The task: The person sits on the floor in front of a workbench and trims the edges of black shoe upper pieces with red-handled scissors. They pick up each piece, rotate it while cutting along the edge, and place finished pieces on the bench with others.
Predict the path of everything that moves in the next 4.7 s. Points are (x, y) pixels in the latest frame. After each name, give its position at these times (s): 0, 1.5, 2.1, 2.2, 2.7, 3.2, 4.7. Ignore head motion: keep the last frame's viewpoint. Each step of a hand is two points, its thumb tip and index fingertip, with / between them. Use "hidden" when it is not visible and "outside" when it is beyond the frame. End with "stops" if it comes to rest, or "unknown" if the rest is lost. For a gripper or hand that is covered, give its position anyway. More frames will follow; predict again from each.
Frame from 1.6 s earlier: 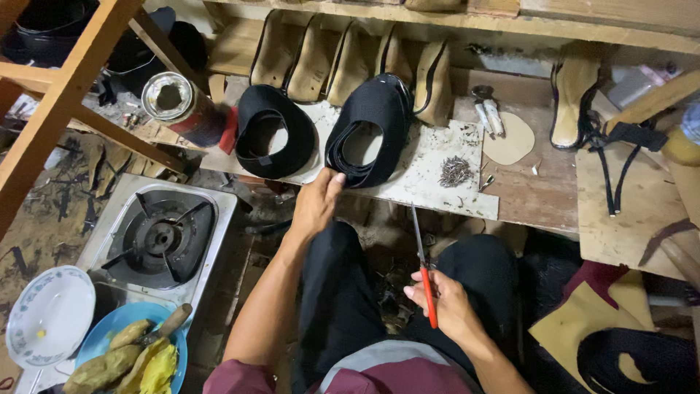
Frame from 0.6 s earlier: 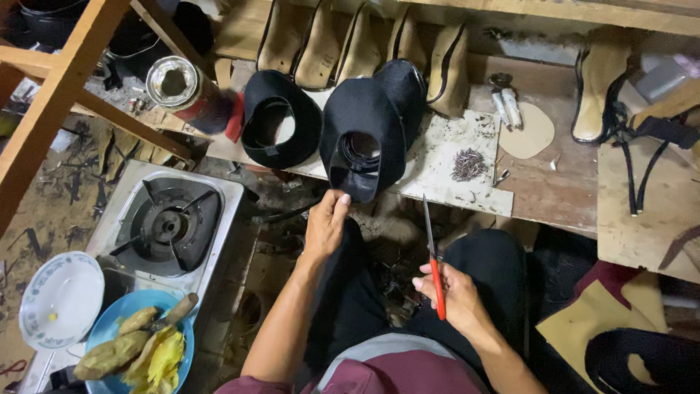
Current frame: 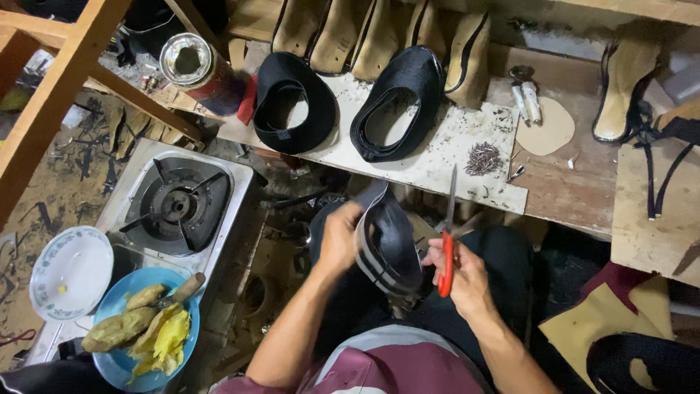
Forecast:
red-handled scissors: (447, 241) (425, 277) (438, 264) (438, 264) (441, 264) (445, 265) (497, 244)
black shoe upper: (387, 239) (340, 193) (385, 211) (385, 210) (396, 210) (395, 216) (447, 267)
left hand: (371, 222)/(373, 206) (320, 200)/(313, 179) (380, 230)/(369, 205) (381, 232)/(371, 208) (385, 233)/(377, 202) (386, 235)/(378, 205) (315, 176)/(309, 151)
right hand: (433, 250)/(430, 243) (410, 296)/(418, 274) (428, 289)/(452, 255) (428, 289)/(454, 255) (434, 290)/(452, 258) (438, 289)/(462, 262) (468, 277)/(471, 255)

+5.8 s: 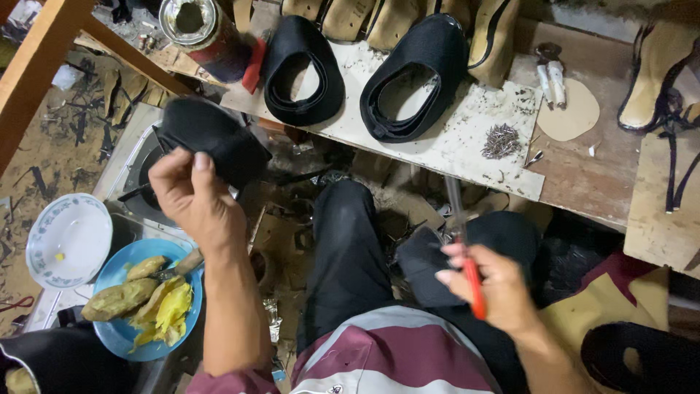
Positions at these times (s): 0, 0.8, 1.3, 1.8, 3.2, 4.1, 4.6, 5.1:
red-handled scissors: (466, 254) (512, 245) (461, 271) (458, 266) (466, 249) (478, 241) (461, 260) (457, 254)
black shoe upper: (429, 266) (581, 140) stops
black shoe upper: (214, 142) (400, 203) (397, 195) (410, 200) (458, 236) (430, 220) (406, 205) (404, 208)
left hand: (204, 158)/(186, 159) (372, 220)/(367, 215) (388, 218)/(378, 216) (385, 214)/(377, 211) (410, 242)/(410, 239) (403, 226)/(402, 219) (399, 213)/(395, 206) (402, 219)/(386, 201)
right hand: (443, 278)/(448, 253) (494, 245)/(515, 238) (451, 297)/(481, 275) (449, 290)/(479, 262) (440, 259)/(453, 248) (453, 261)/(478, 240) (448, 286)/(480, 259) (443, 284)/(473, 255)

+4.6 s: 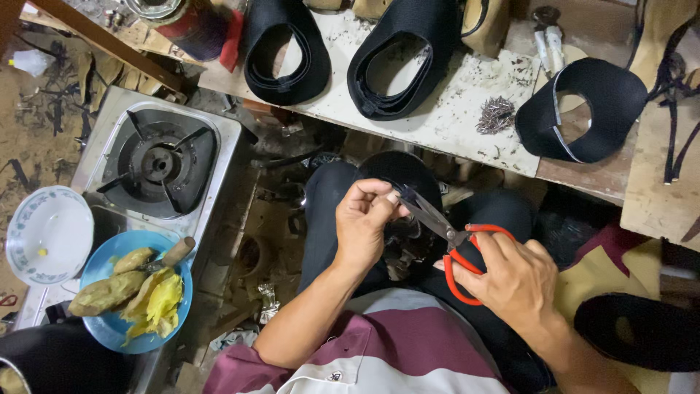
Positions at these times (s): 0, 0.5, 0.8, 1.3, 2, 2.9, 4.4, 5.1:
red-handled scissors: (456, 241) (453, 235) (453, 237) (469, 230) (456, 250) (470, 245) (549, 216) (502, 194)
black shoe upper: (581, 111) (581, 111) (581, 111) (581, 111) (581, 111) (581, 111) (530, 159) (272, 31)
black shoe upper: (399, 186) (397, 190) (397, 192) (380, 181) (288, 35) (291, 48) (291, 48) hidden
left hand: (392, 195)/(388, 188) (396, 201)/(378, 183) (395, 201)/(377, 185) (363, 188)/(351, 176) (281, 95)/(290, 89) (429, 168)/(445, 145) (416, 212)/(398, 180) (301, 103)/(296, 81)
right hand: (444, 267)/(476, 239) (439, 265)/(469, 235) (440, 264)/(468, 239) (453, 250)/(465, 232) (443, 267)/(458, 259) (457, 257)/(455, 244) (498, 215)/(515, 221) (468, 215)/(476, 201)

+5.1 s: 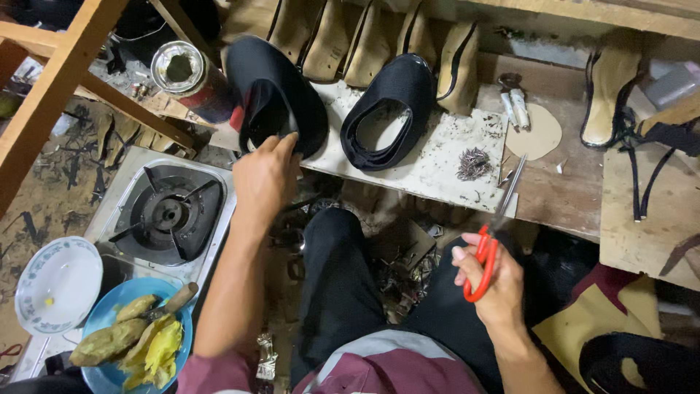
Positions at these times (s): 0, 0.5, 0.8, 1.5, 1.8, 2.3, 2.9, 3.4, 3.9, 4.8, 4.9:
red-handled scissors: (488, 233) (482, 236) (470, 234) (460, 237) (465, 233) (482, 203) (437, 234) (446, 244) (447, 288) (436, 285) (435, 285)
black shoe upper: (276, 98) (282, 109) stops
black shoe upper: (387, 113) (387, 113) (387, 113) (389, 117) (365, 116) (424, 239) (364, 285) (368, 260) (359, 257) (347, 261) (348, 262)
left hand: (300, 156)/(296, 138) (301, 153)/(293, 145) (312, 144)/(307, 111) (355, 181)/(356, 167) (343, 200)/(338, 191) (390, 269)/(399, 259) (400, 247)/(399, 229) (390, 256)/(374, 213) (379, 244)/(375, 220) (374, 243)/(373, 227) (374, 242)/(373, 226)
right hand: (458, 254)/(465, 240) (454, 261)/(458, 245) (445, 263)/(450, 248) (436, 264)/(441, 249) (438, 259)/(443, 244) (443, 230)/(455, 216) (413, 256)/(426, 237) (427, 269)/(438, 247) (437, 315)/(460, 288) (428, 312)/(453, 287) (427, 313)/(455, 288)

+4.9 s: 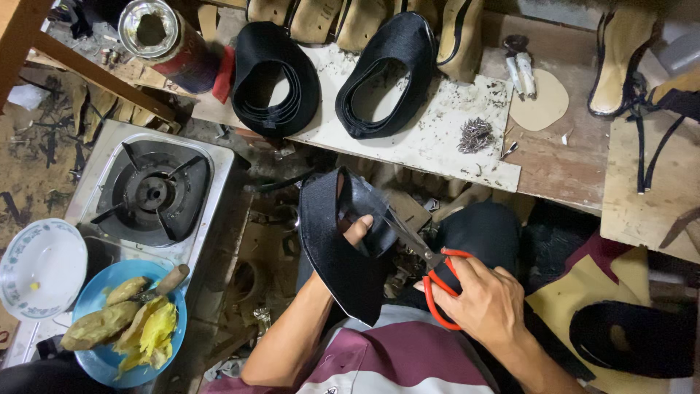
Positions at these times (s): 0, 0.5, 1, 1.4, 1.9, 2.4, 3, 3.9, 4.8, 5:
red-handled scissors: (433, 262) (430, 256) (431, 256) (432, 254) (433, 253) (432, 252) (431, 248) (431, 245) (443, 231) (508, 184)
black shoe upper: (345, 241) (358, 251) (357, 250) (354, 257) (357, 254) (356, 255) (350, 259) (356, 262) (376, 220) (413, 228)
left hand: (371, 219)/(370, 203) (384, 234)/(388, 221) (384, 236)/(384, 223) (364, 222)/(359, 215) (369, 223)/(370, 215) (372, 222)/(376, 217) (376, 223)/(388, 212) (379, 230)/(384, 219) (379, 208)/(359, 173) (390, 234)/(390, 218)
right hand: (425, 290)/(453, 265) (428, 279)/(451, 258) (429, 281)/(449, 260) (430, 280)/(452, 259) (430, 278)/(451, 255) (428, 280)/(451, 255) (428, 275)/(450, 251) (428, 270)/(447, 251) (425, 253)/(438, 228) (461, 214)/(476, 188)

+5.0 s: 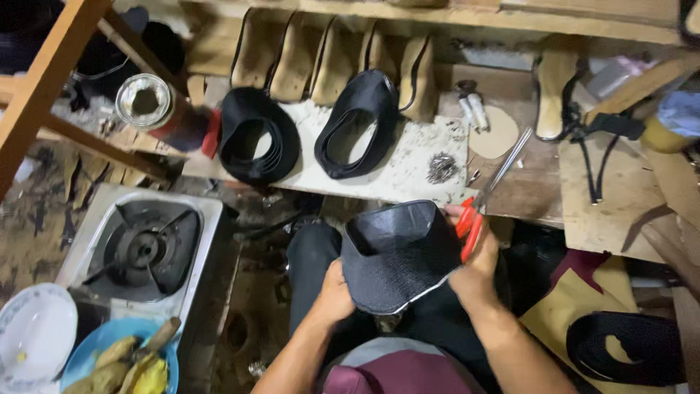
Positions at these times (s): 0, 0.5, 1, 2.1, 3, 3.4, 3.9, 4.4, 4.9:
red-handled scissors: (478, 206) (436, 202) (425, 232) (434, 268) (446, 265) (457, 265) (453, 267) (431, 264) (432, 255)
black shoe upper: (398, 256) (373, 258) (377, 235) (358, 226) (362, 217) (372, 199) (362, 220) (378, 230) (393, 224)
left hand: (377, 263)/(375, 249) (367, 238)/(372, 240) (388, 249)/(387, 224) (374, 228)/(364, 190) (372, 236)/(363, 193) (366, 240)/(372, 193) (367, 240)/(360, 195) (380, 233)/(369, 194) (385, 223)/(372, 191)
right hand: (440, 238)/(450, 212) (426, 242)/(426, 213) (407, 258)/(416, 237) (424, 290)/(441, 268) (444, 292)/(458, 262) (464, 293)/(472, 252) (460, 300)/(462, 274) (420, 290)/(443, 264) (435, 275)/(442, 250)

